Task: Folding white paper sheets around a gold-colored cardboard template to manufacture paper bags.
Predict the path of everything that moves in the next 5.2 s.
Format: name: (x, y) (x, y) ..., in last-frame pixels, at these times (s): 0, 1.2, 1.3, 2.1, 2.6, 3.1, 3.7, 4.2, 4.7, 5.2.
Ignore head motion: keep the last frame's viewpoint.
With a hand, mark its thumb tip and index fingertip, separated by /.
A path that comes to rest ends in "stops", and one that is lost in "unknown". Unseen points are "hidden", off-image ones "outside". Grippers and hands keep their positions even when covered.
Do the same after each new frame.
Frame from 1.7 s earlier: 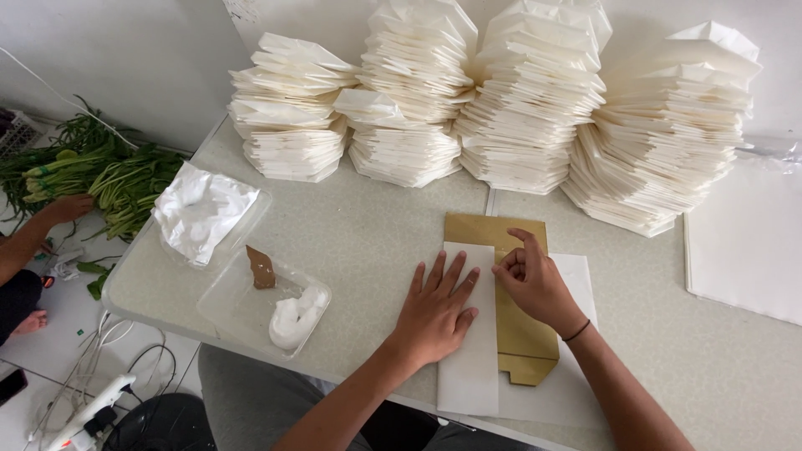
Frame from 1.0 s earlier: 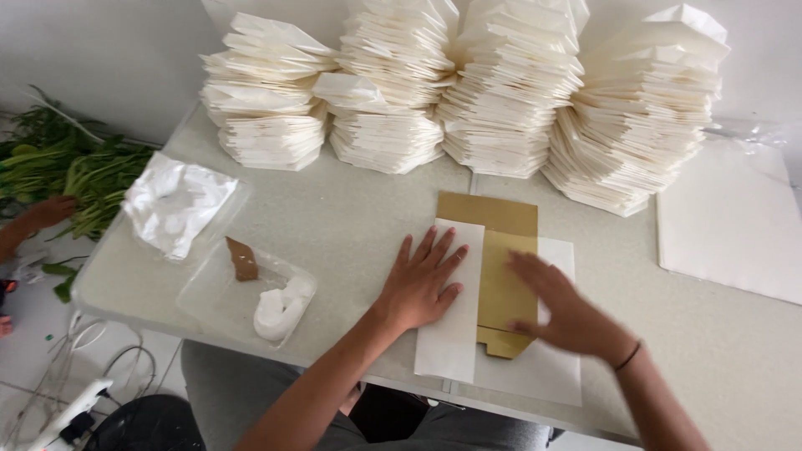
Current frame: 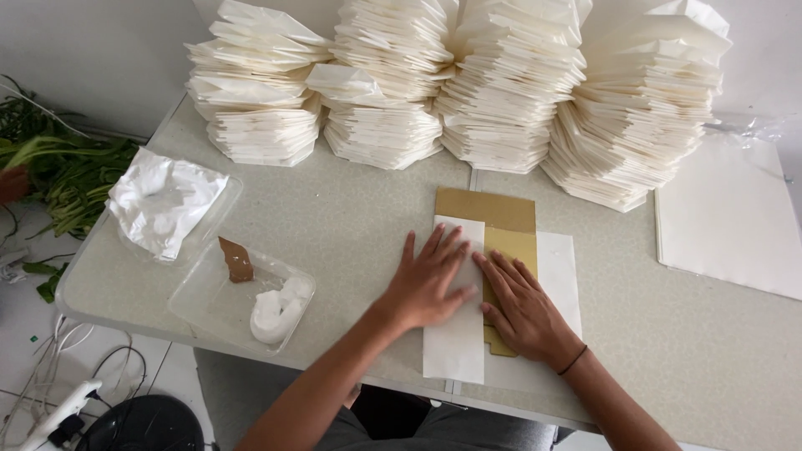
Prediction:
white paper sheet: (461, 323) (459, 319) (462, 322) (465, 316) (453, 314) (454, 320) (553, 327) (558, 322) (555, 324) (552, 327)
gold cardboard template: (499, 246) (499, 246) (499, 246) (499, 246) (467, 285) (501, 296) (507, 288) (507, 277) (501, 273) (499, 283)
left hand: (476, 290)/(470, 247) (463, 285)/(467, 241) (469, 301)/(474, 254) (458, 324)/(471, 284) (454, 322)/(466, 286) (466, 340)/(473, 283) (499, 374)/(515, 325) (513, 382)/(552, 336) (508, 382)/(529, 339) (504, 377)/(500, 325)
right hand: (482, 306)/(475, 259) (484, 302)/(481, 256) (484, 302)/(481, 256) (557, 336)/(608, 299) (502, 361)/(504, 348) (577, 360)/(595, 324) (558, 341)/(598, 306) (554, 338)/(595, 304) (559, 340)/(596, 305) (562, 342)/(601, 306)

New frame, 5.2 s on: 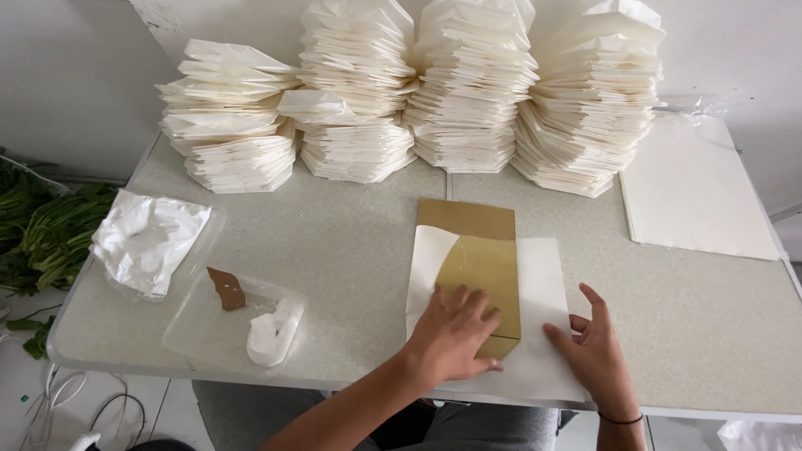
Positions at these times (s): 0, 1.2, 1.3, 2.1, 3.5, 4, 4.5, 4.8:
white paper sheet: (539, 313) (527, 310) (528, 311) (390, 294) (394, 301) (425, 287) (440, 319) (441, 330)
gold cardboard template: (471, 271) (456, 279) (458, 279) (461, 279) (464, 280) (465, 280) stops
left hand: (500, 368)/(490, 319) (419, 310)/(408, 260) (418, 311)/(408, 260) (394, 303)/(352, 272) (411, 312)/(366, 275) (433, 335)/(430, 342) (437, 298)/(431, 258) (453, 308)/(451, 257)
right hand: (550, 326)/(581, 288) (498, 323)/(514, 279) (497, 323)/(513, 279) stops

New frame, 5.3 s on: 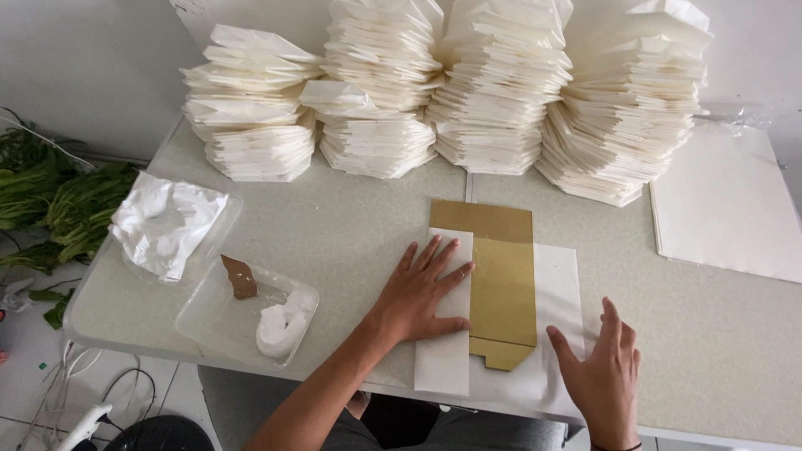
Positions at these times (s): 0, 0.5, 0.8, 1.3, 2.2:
white paper sheet: (454, 308) (455, 307) (456, 308) (450, 328) (562, 325)
left hand: (472, 325)/(471, 263) (471, 324)/(471, 263) (469, 324)/(471, 263) (463, 304)/(461, 247) (468, 359)/(468, 357)
right hand: (552, 332)/(608, 301) (529, 342)/(534, 309) (506, 355)/(495, 335) (548, 362)/(548, 341) (580, 358)/(603, 318)

